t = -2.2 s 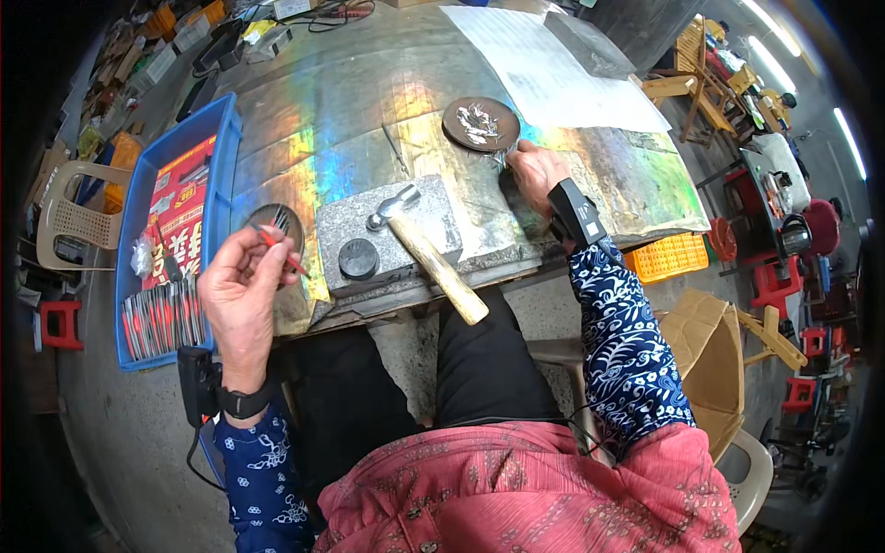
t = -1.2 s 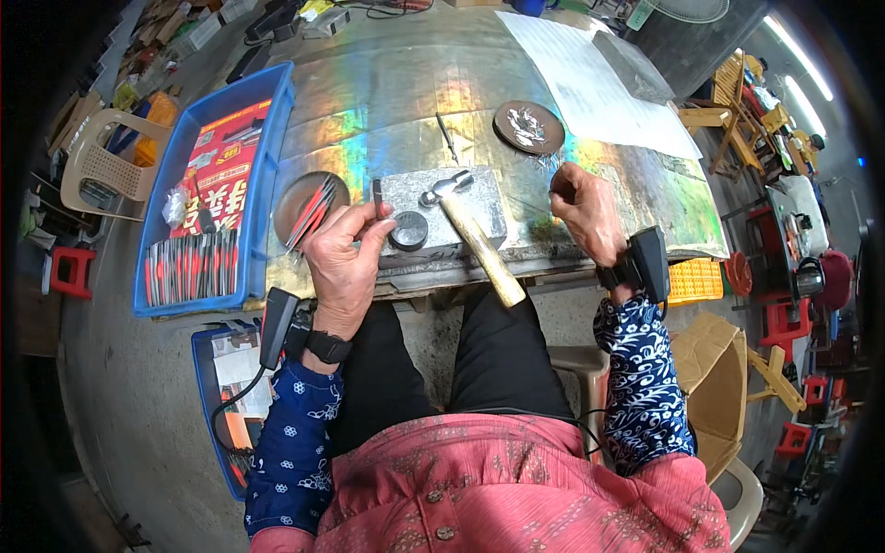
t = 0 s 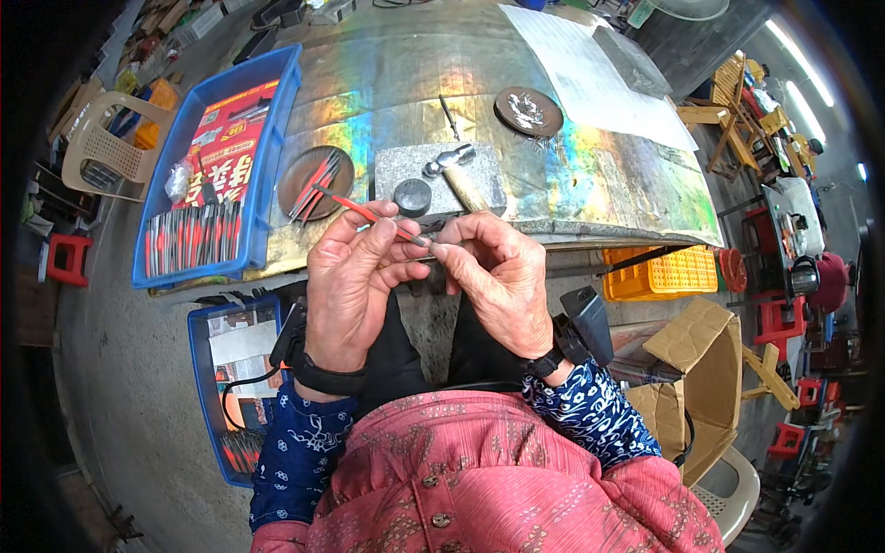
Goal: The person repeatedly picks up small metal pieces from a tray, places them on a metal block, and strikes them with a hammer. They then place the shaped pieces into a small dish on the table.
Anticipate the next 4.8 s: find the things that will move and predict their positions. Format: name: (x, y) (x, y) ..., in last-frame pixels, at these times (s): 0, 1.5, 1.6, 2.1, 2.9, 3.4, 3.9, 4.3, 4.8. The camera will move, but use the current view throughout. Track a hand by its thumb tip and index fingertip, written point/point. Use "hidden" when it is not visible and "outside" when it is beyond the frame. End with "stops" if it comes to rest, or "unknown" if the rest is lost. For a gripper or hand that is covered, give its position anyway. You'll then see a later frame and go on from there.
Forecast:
ball-peen hammer with wooden handle: (467, 196) (469, 201) (468, 200) (483, 186) (495, 132) (621, 70) (519, 158) (496, 187) (480, 198)
slim red and black metal tool: (373, 217) (382, 165) (381, 163) (410, 179) (421, 178) (421, 177) (415, 172) (307, 178) (324, 186)
left hand: (377, 222)/(389, 204) (401, 179)/(402, 170) (402, 179)/(401, 171) (414, 193)/(413, 181) (423, 192)/(417, 180) (421, 190)/(417, 178) (413, 185)/(413, 173) (313, 200)/(304, 176) (307, 207)/(309, 205)
right hand: (440, 249)/(444, 247) (486, 250)/(494, 202) (486, 250)/(494, 202) (511, 230)/(511, 189) (552, 212)/(549, 158) (604, 187)/(603, 115) (554, 206)/(553, 172) (526, 222)/(530, 190) (504, 247)/(508, 198)

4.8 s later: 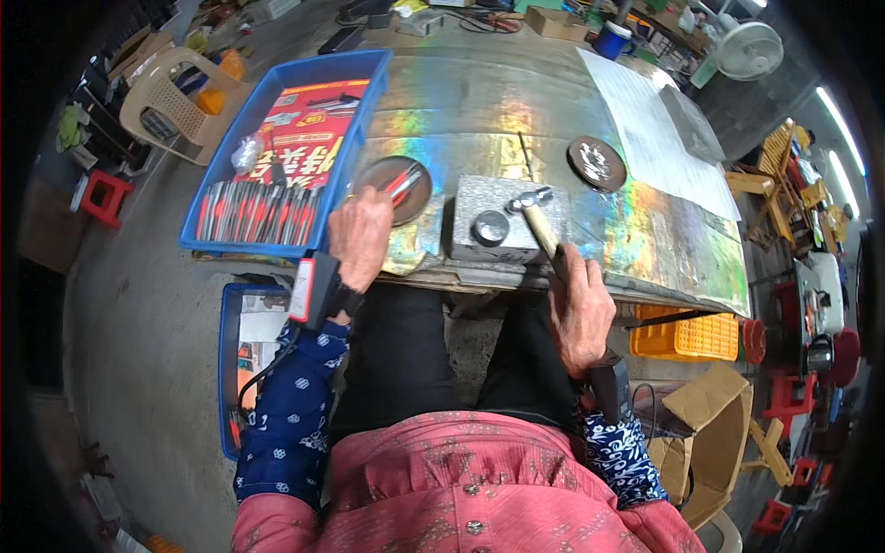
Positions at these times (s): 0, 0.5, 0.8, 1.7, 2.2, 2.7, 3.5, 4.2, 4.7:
slim red and black metal tool: hidden hidden hidden hidden (326, 166) (440, 194) (447, 195) (451, 237) (453, 236)
tiny silver metal piece: hidden hidden hidden hidden hidden hidden (587, 236) (497, 272) (498, 271)
left hand: (376, 209)/(379, 209) (310, 178)/(314, 166) (310, 199)/(314, 179) (288, 211)/(282, 209) (329, 169)/(329, 168) (448, 197)/(446, 194) (461, 220)/(458, 202) (462, 248)/(470, 228) (460, 246)/(466, 227)
right hand: (557, 287)/(570, 243) (560, 281)/(569, 242) (560, 281)/(570, 242) (615, 234)/(621, 228) (615, 212)/(621, 219) (616, 210)/(620, 213) (587, 241)/(584, 230) (510, 277)/(508, 270) (508, 275)/(508, 275)

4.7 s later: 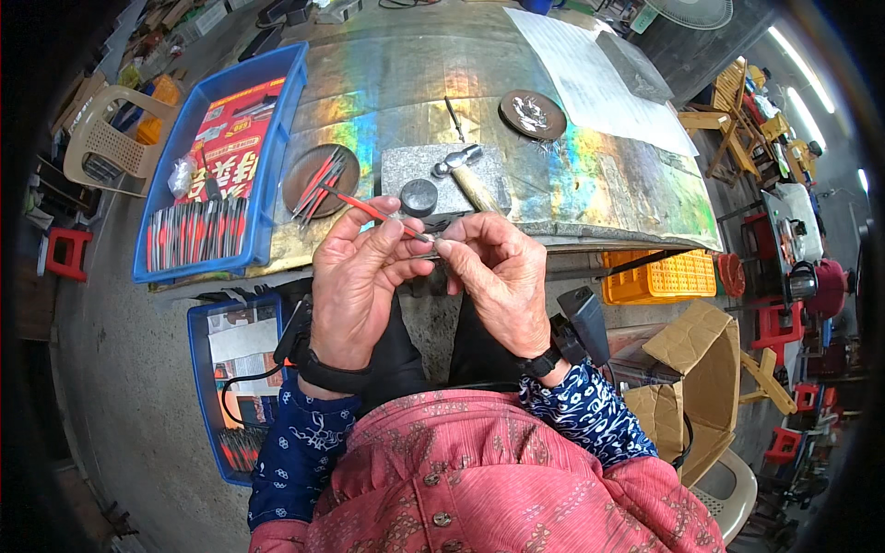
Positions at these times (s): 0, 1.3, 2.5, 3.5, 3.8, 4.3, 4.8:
ball-peen hammer with wooden handle: (476, 196) (481, 199) (537, 156) (587, 103) (513, 166) (524, 178) (504, 194)
slim red and black metal tool: (379, 214) (368, 167) (420, 175) (425, 174) (424, 177) (360, 167) (319, 181)
left hand: (387, 223)/(392, 202) (392, 182)/(394, 171) (421, 194)/(419, 180) (425, 190)/(421, 178) (421, 189)/(420, 175) (364, 192)/(359, 166) (310, 212)/(310, 205)
right hand: (443, 243)/(444, 243) (499, 243)/(506, 203) (552, 208)/(566, 173) (617, 213)/(621, 159) (543, 216)/(543, 182) (547, 220)/(553, 189) (525, 236)/(526, 196)

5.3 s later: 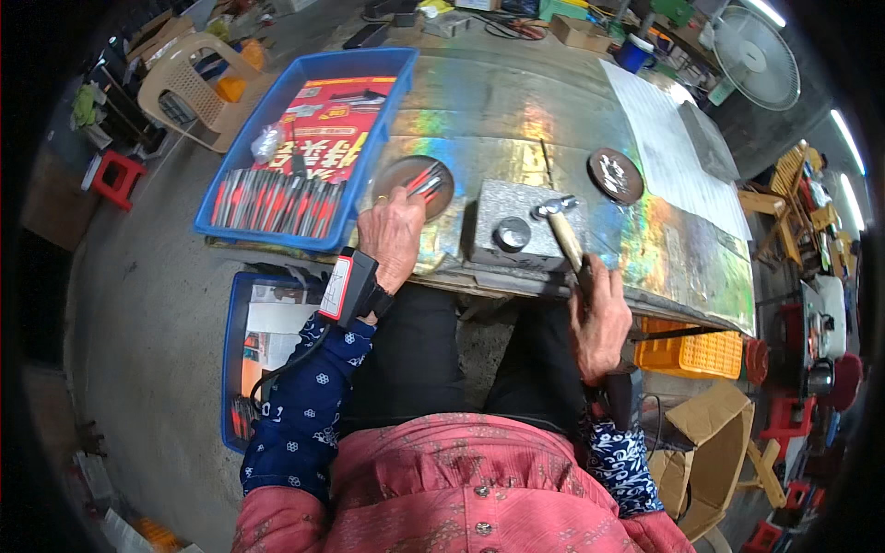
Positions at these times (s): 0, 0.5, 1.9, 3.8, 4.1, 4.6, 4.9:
slim red and black metal tool: hidden hidden hidden hidden hidden (399, 208) (458, 216)
left hand: (408, 208)/(409, 208) (328, 184)/(333, 170) (305, 195)/(308, 172) (299, 199)/(296, 197) (295, 183)/(294, 180) (393, 190)/(391, 177) (454, 196)/(450, 179)
right hand: (578, 288)/(592, 253) (582, 279)/(594, 253) (631, 228)/(634, 218) (608, 257)/(606, 244) (626, 263)/(629, 250) (607, 250)/(612, 251) (608, 245)/(616, 246)

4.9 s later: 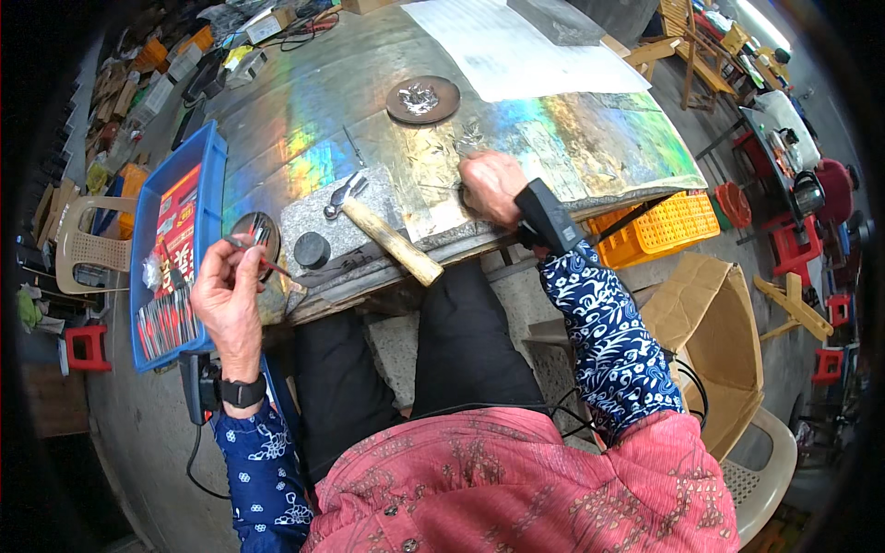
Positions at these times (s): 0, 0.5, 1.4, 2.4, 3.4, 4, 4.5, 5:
ball-peen hammer with wooden handle: (384, 234) (384, 234) (384, 234) (384, 234) (384, 234) (382, 225) (386, 223) (392, 185)
slim red and black metal tool: (268, 263) (274, 253) (264, 259) (274, 300) (272, 287) (270, 233) (275, 229) (307, 229)
tiny silver metal piece: hidden hidden hidden (325, 315) (325, 293) hidden hidden hidden
left hand: (252, 250)/(245, 237) (278, 251)/(273, 237) (288, 269)/(289, 261) (277, 300)/(288, 293) (287, 291)/(290, 277) (287, 237)/(287, 228) (294, 237)/(293, 228) (312, 244)/(305, 233)
right hand: (462, 183)/(472, 179) (483, 186)/(488, 184) (408, 250)/(407, 245) (334, 316)/(334, 314) (334, 296)/(338, 293) (407, 253)/(399, 224) (419, 263)/(404, 219) (413, 231)/(411, 200)

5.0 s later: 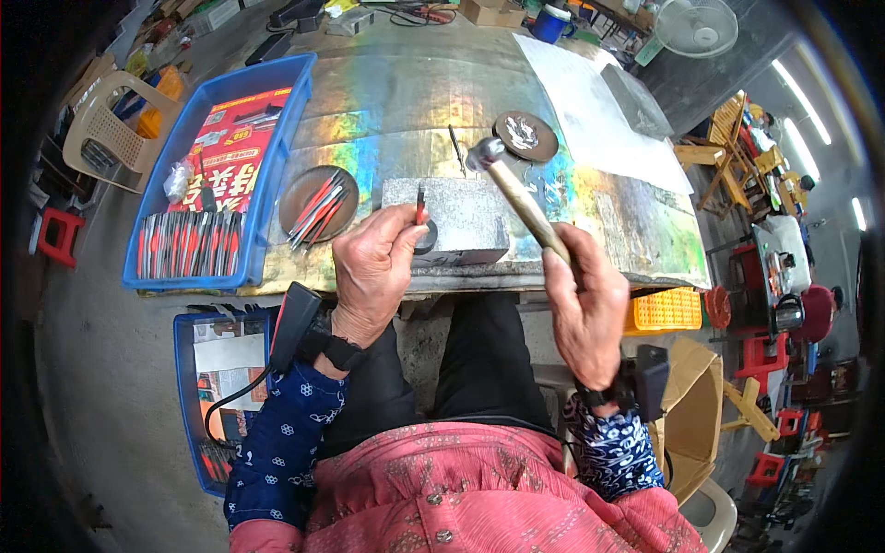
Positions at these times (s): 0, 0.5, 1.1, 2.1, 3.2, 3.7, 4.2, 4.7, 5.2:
ball-peen hammer with wooden handle: (528, 210) (540, 195) (564, 162) (496, 224) (486, 231) (482, 245) stops
slim red and black metal tool: (420, 212) (427, 213) (426, 210) (316, 211) hidden hidden hidden hidden hidden
slim red and black metal tool: hidden hidden hidden hidden hidden hidden (276, 212) (375, 204) (388, 202)
left hand: (420, 228)/(418, 214) (422, 226)/(420, 210) (422, 226)/(419, 212) (306, 228)/(302, 218) (242, 235)/(231, 231) (224, 228)/(217, 230) (274, 202)/(274, 195) (377, 211)/(379, 202) (390, 224)/(387, 210)
right hand: (544, 259)/(551, 233) (575, 276)/(582, 232) (604, 256)/(605, 205) (517, 257)/(523, 225) (499, 264)/(511, 232) (551, 236)/(555, 227) (534, 227)/(536, 219) (517, 210)/(526, 215) (534, 231)/(537, 220)

